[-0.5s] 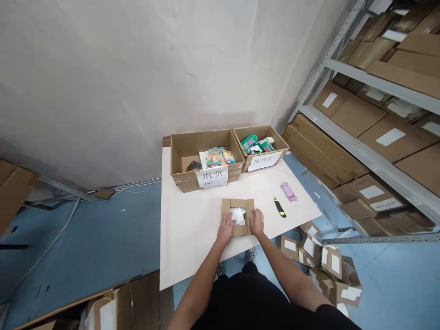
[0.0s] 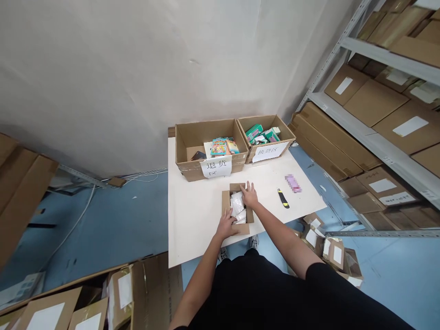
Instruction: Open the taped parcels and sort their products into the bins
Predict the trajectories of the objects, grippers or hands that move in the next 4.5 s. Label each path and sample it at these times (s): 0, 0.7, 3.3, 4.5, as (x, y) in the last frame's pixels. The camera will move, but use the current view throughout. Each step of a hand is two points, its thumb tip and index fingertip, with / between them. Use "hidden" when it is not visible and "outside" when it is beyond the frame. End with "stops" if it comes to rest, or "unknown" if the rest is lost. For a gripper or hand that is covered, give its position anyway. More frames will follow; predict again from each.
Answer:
small cardboard parcel with white padding: (237, 208) (235, 206) (210, 205) (209, 206)
left hand: (238, 231)/(236, 223) (234, 226)/(235, 227) (215, 224)/(216, 223) (250, 213)/(246, 203)
right hand: (244, 197)/(241, 186) (232, 207)/(229, 197) (238, 192)/(240, 179) (250, 209)/(247, 201)

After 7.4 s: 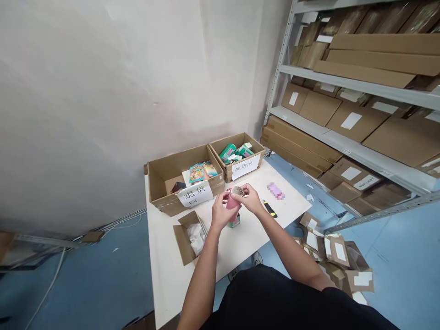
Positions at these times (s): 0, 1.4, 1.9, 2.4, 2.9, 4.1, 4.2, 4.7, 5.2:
pink tumbler: (234, 202) (228, 199) (229, 199) (229, 202) (230, 204) (232, 218) (232, 218) (232, 216) (235, 216)
left hand: (238, 205)/(230, 193) (231, 193)/(210, 174) (232, 195)/(211, 175) (231, 194)/(215, 176) (233, 200)/(229, 188) (228, 217)/(225, 213) (228, 218)/(227, 214) (228, 219)/(229, 214) (228, 215)/(232, 214)
right hand: (234, 195)/(239, 191) (226, 215)/(237, 186) (227, 217)/(237, 187) (229, 215)/(237, 188) (243, 214)/(244, 198) (238, 220)/(239, 220) (237, 219)/(237, 220) (237, 215)/(235, 216) (239, 222)/(237, 221)

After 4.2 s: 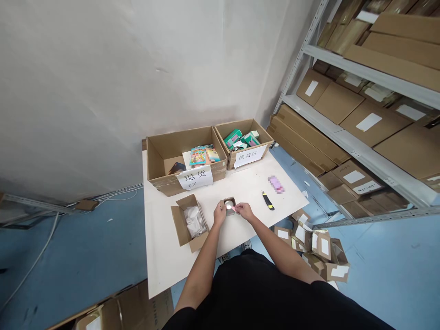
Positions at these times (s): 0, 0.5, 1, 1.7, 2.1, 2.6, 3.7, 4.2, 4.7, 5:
small cardboard parcel with white padding: (190, 222) (190, 222) (190, 222) (190, 222) (190, 222) (190, 222) (190, 222) (190, 222) (193, 222) (209, 212)
green product box: (230, 207) (231, 207) (234, 206) (232, 204) (232, 205) (233, 204) (245, 136) (251, 140) stops
left hand: (225, 205)/(225, 201) (225, 206)/(227, 201) (226, 202)/(230, 201) (229, 204)/(231, 197) (227, 210)/(229, 203) (230, 209)/(228, 199) (243, 130)/(237, 122) (209, 177)/(206, 168) (198, 250)/(197, 238) (206, 236)/(210, 231)
right hand: (235, 208)/(235, 208) (235, 203)/(233, 204) (237, 210)/(234, 209) (237, 205)/(235, 195) (236, 209)/(235, 204) (236, 209)/(237, 199) (255, 129)/(255, 120) (229, 170)/(226, 160) (204, 235)/(198, 230) (221, 232)/(216, 224)

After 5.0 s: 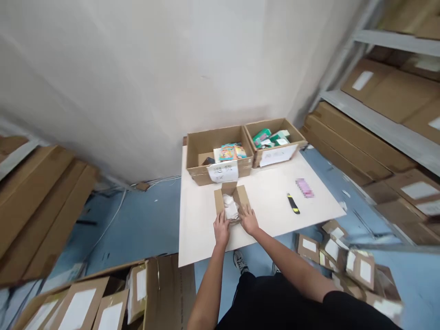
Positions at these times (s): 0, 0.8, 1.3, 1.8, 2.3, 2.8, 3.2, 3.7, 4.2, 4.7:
small cardboard parcel with white padding: (231, 204) outside (413, 276) hidden hidden hidden hidden hidden hidden hidden
taped cardboard parcel with white label: hidden hidden hidden hidden outside outside outside outside outside (194, 260)
left hand: (227, 224)/(231, 221) (399, 280)/(403, 284) (392, 269)/(403, 267) (269, 239)/(268, 226) outside outside outside outside outside (186, 281)/(176, 258)
right hand: (241, 224)/(237, 216) (429, 311)/(421, 303) (412, 298)/(420, 285) (297, 228)/(294, 213) (159, 318)/(143, 308) outside outside outside outside (212, 262)/(192, 247)

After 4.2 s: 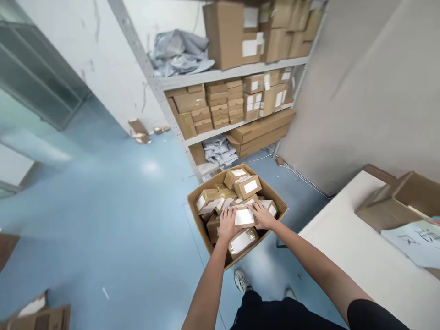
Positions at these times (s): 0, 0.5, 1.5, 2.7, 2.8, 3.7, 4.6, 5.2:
taped cardboard parcel with white label: (243, 216) (335, 247) (420, 292) (437, 309) (436, 307) (439, 308) outside (438, 317)
left hand: (236, 226)/(236, 207) (324, 248)/(339, 231) (421, 304)/(426, 283) (435, 326)/outside (436, 329)/outside (439, 329)/outside outside outside
right hand: (255, 228)/(246, 205) (352, 271)/(353, 242) (428, 311)/(430, 308) outside outside outside outside outside

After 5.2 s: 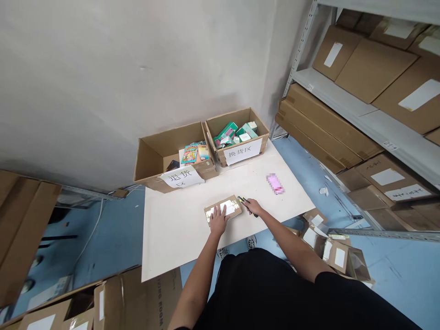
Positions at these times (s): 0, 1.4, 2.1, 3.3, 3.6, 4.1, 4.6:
taped cardboard parcel with white label: (223, 210) (227, 207) (226, 210) (226, 210) (226, 210) (225, 210) (203, 217)
black and yellow utility knife: (248, 206) (229, 188) (249, 207) (257, 217) (245, 199) (241, 200) (215, 212)
left hand: (228, 215)/(226, 204) (219, 223)/(223, 214) (232, 219)/(227, 207) (231, 214)/(226, 205) (221, 213)/(214, 204) (215, 227)/(216, 214) (193, 241)/(196, 224)
right hand: (243, 202)/(247, 206) (226, 192)/(231, 189) (244, 202)/(247, 205) (249, 211)/(252, 216) (234, 204)/(241, 202) (238, 193)/(236, 197) (213, 204)/(214, 209)

